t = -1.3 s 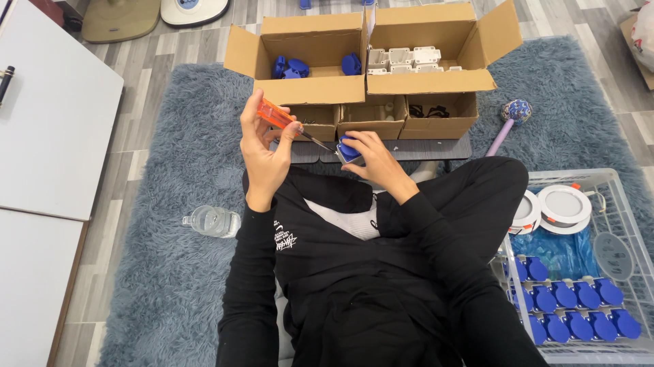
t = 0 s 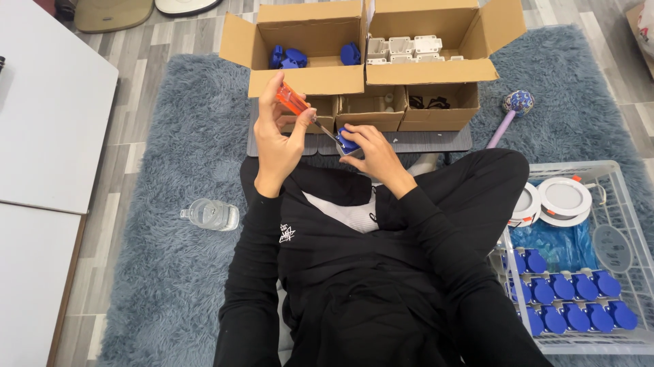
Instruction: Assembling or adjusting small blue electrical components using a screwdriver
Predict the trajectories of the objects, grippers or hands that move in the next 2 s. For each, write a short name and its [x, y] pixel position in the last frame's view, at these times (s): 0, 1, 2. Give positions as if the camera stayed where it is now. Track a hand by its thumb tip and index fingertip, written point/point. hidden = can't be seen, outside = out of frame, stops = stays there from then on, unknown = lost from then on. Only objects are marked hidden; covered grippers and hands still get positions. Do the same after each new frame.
orange-handled screwdriver: [304, 110] [327, 104] [334, 107]
left hand: [312, 110]/[278, 74] [344, 103]/[326, 69] [348, 105]/[335, 70]

